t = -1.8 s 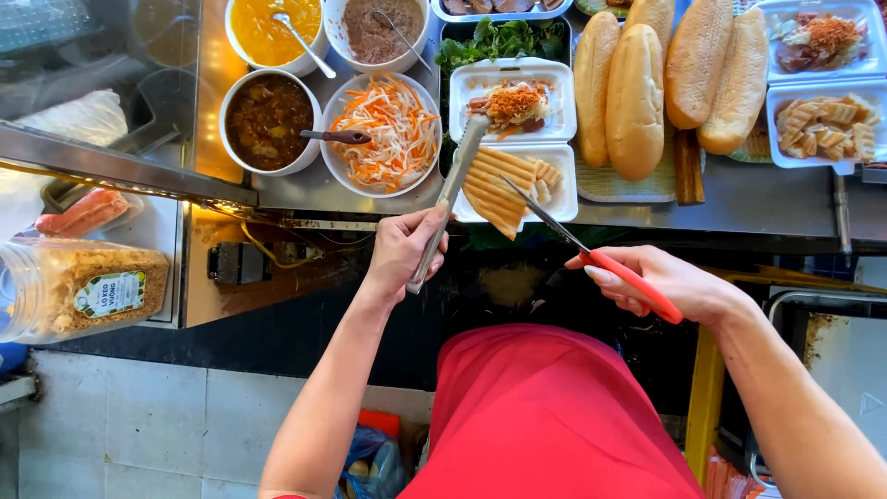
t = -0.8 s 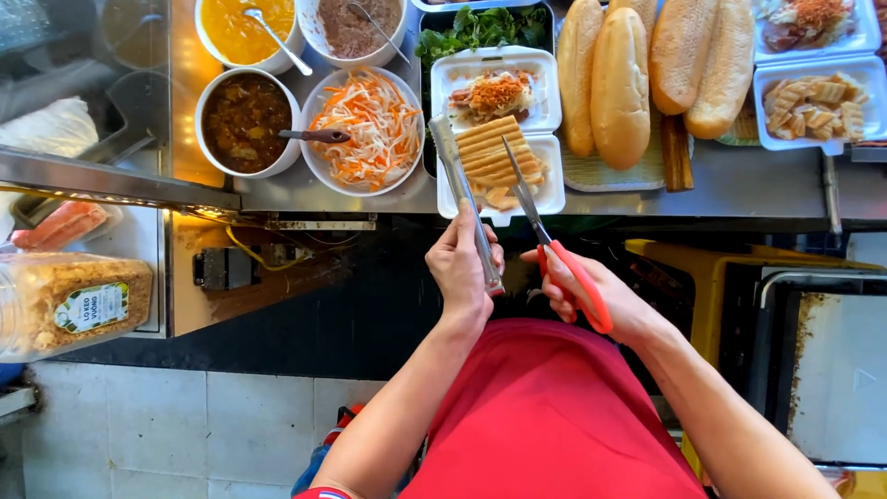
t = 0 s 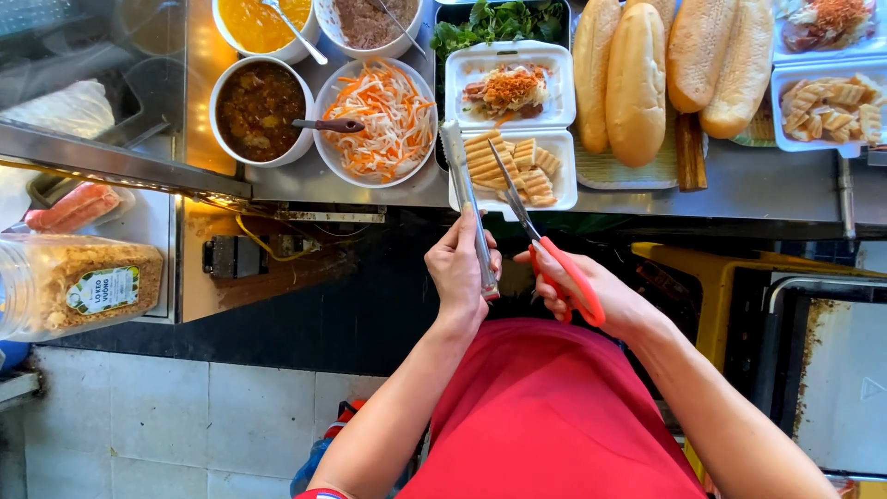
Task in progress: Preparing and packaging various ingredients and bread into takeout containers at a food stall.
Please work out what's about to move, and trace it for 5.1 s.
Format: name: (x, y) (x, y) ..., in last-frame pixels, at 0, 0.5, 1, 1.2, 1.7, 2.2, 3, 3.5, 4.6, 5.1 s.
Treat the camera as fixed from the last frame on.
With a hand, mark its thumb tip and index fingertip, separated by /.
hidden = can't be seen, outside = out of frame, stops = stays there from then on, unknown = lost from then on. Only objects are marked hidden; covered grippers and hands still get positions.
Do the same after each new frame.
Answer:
metal tongs: (468, 208) (461, 217) (468, 210) (466, 239) (456, 236) (543, 192) outside outside stops
red-handled scissors: (538, 240) (529, 233) (523, 239) (524, 239) (524, 241) (866, 186) outside stops
red squeeze bottle: hidden hidden hidden hidden hidden hidden outside outside (636, 157) (692, 147)
left hand: (463, 208)/(483, 221) (459, 222)/(477, 226) (464, 215)/(484, 220) (461, 245)/(480, 247) (457, 247)/(471, 276) (541, 224)/(542, 217) outside (599, 179)/(590, 171) (470, 221)/(475, 202) (466, 219)/(474, 203)
right hand: (545, 255)/(520, 266) (529, 247)/(512, 263) (517, 249)/(502, 263) (521, 252)/(506, 265) (520, 251)/(510, 267) (832, 195)/(846, 202) outside outside (605, 168)/(658, 105) (663, 164)/(721, 112)

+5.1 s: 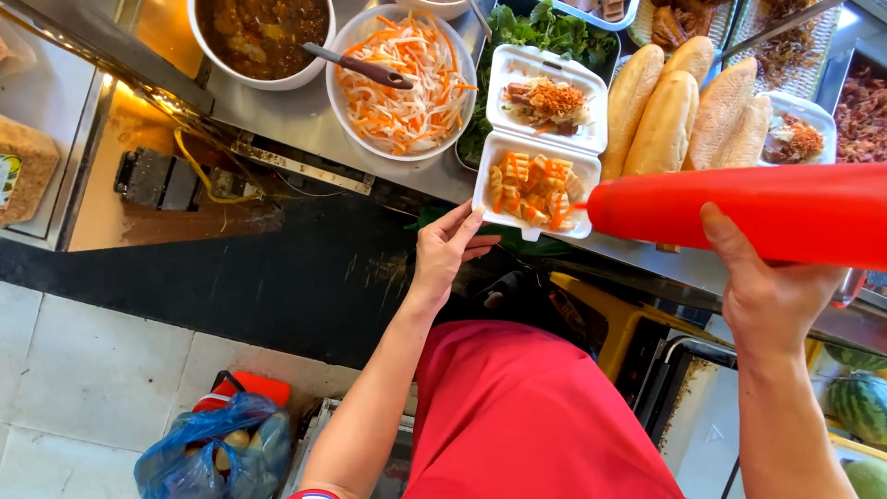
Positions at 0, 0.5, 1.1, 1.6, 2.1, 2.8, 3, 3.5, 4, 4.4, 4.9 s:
red squeeze bottle: (748, 212) (785, 206) outside outside outside outside outside outside outside stops
left hand: (476, 214)/(482, 198) (488, 214)/(497, 209) outside unknown
right hand: (714, 220)/(788, 187) (842, 200)/(799, 179) outside outside outside outside outside outside outside outside outside

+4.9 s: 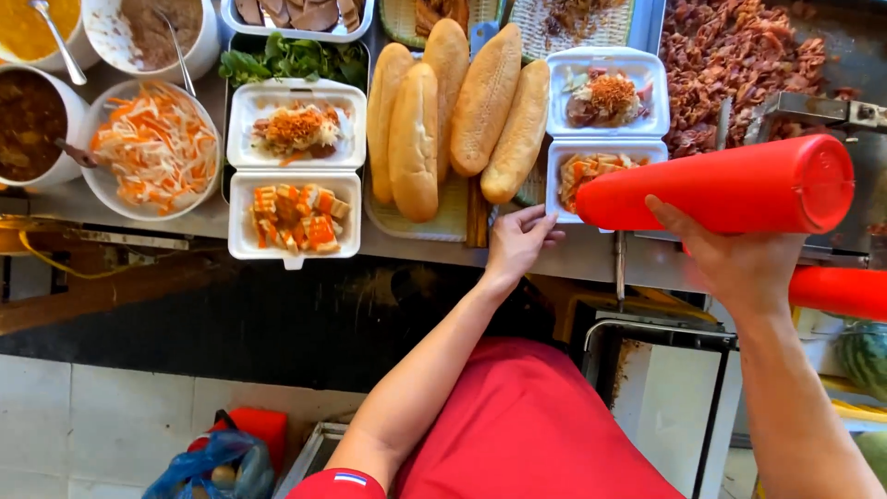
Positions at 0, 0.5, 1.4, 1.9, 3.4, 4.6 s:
red squeeze bottle: (714, 190) (762, 184) (795, 180) (706, 151) (522, 216) (514, 197)
left hand: (553, 215)/(555, 207) (548, 215)/(550, 207) (541, 214)/(542, 208) (439, 266)/(450, 254) (252, 273)/(261, 255) (364, 297)/(366, 264)
right hand: (661, 212)/(726, 181) (718, 192)/(774, 158) (770, 177)/(824, 159) (752, 169)/(720, 136) (336, 258)/(351, 224) (497, 232)/(474, 209)

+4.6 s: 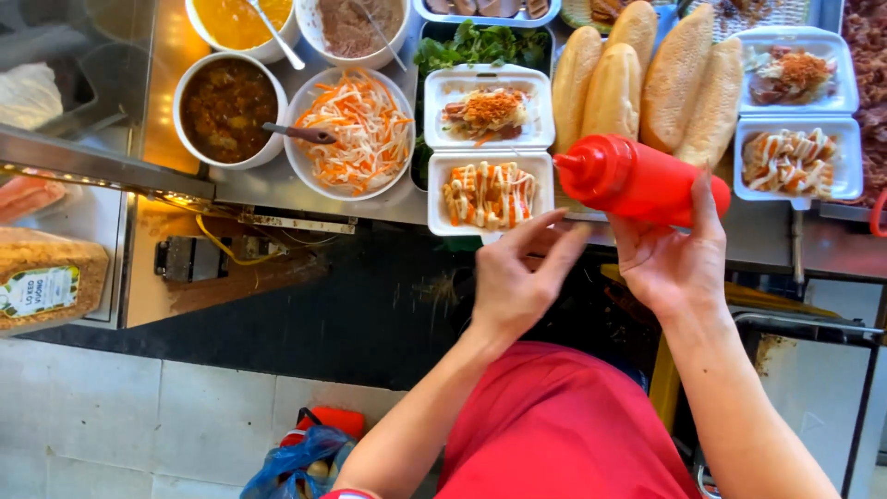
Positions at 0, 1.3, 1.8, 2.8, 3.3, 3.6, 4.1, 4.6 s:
white foam clamshell box: (797, 115) (797, 115) (797, 115) (806, 134) outside outside outside outside
red squeeze bottle: (644, 182) outside hidden hidden hidden hidden hidden hidden
left hand: (577, 240)/(568, 211) (770, 236)/(753, 223) (782, 201)/(774, 196) (729, 181)/(730, 179) (794, 164)/(816, 147) (814, 171)/(806, 143) (789, 132)/(816, 107) outside/(839, 84)
right hand: (711, 179)/(662, 166) outside outside outside/(880, 75) outside outside outside outside

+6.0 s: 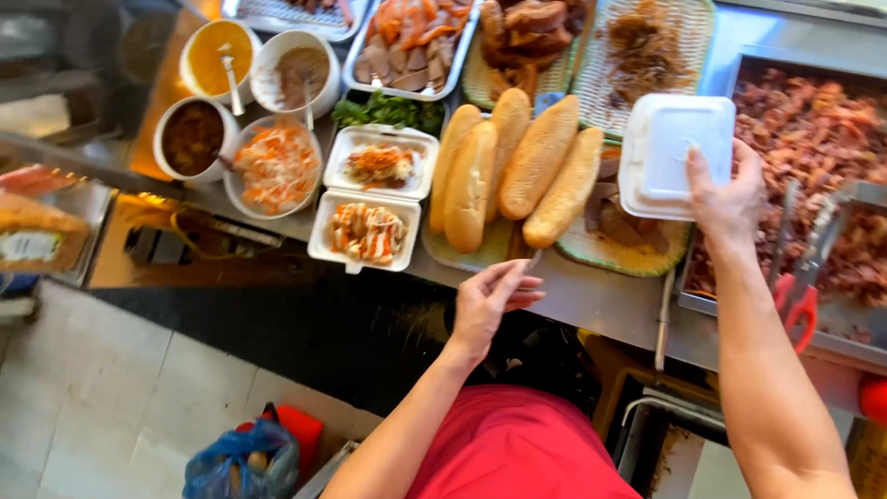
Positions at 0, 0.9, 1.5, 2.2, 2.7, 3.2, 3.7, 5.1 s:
white foam clamshell box: (371, 197) (348, 203) (333, 206) (446, 185) (482, 208) (569, 203) (687, 129) hidden
white foam clamshell box: (676, 155) (650, 149) stops
left hand: (513, 269)/(525, 263) (307, 259)/(330, 243) (220, 266)/(282, 219) (405, 185)/(440, 159) (459, 203)/(478, 168) (515, 189)/(570, 180) (587, 176)/(597, 162) outside
right hand: (693, 152)/(726, 143) (385, 134)/(398, 118) (410, 149)/(402, 149) (403, 243)/(430, 198) (432, 234)/(448, 211) (570, 231)/(624, 188) (706, 147)/(722, 144) unknown

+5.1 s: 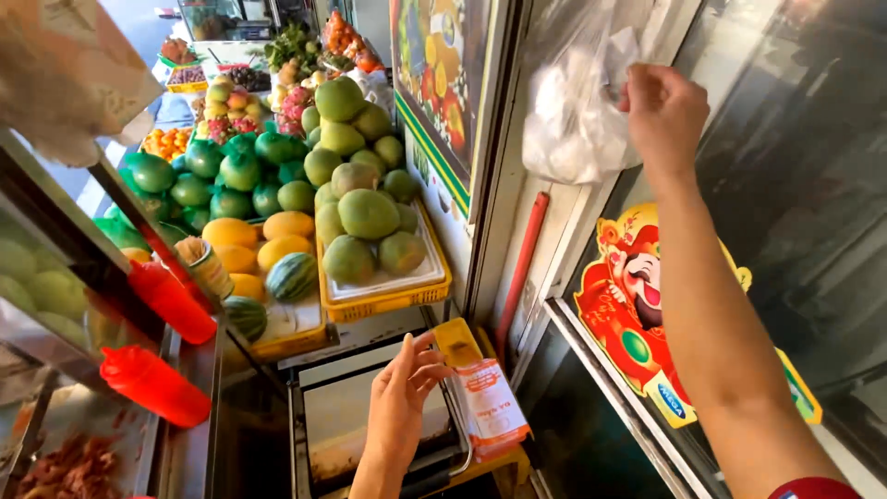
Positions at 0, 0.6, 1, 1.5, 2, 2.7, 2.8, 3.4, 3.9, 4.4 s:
clear plastic bag: (599, 104) (576, 92) (444, 256) outside outside outside outside outside outside outside
left hand: (406, 345)/(432, 337) (572, 168)/(510, 116) (408, 278)/(431, 271) outside outside outside outside outside outside outside
right hand: (631, 71)/(626, 71) (562, 43)/(569, 37) (404, 213)/(412, 184) outside outside outside outside outside outside outside

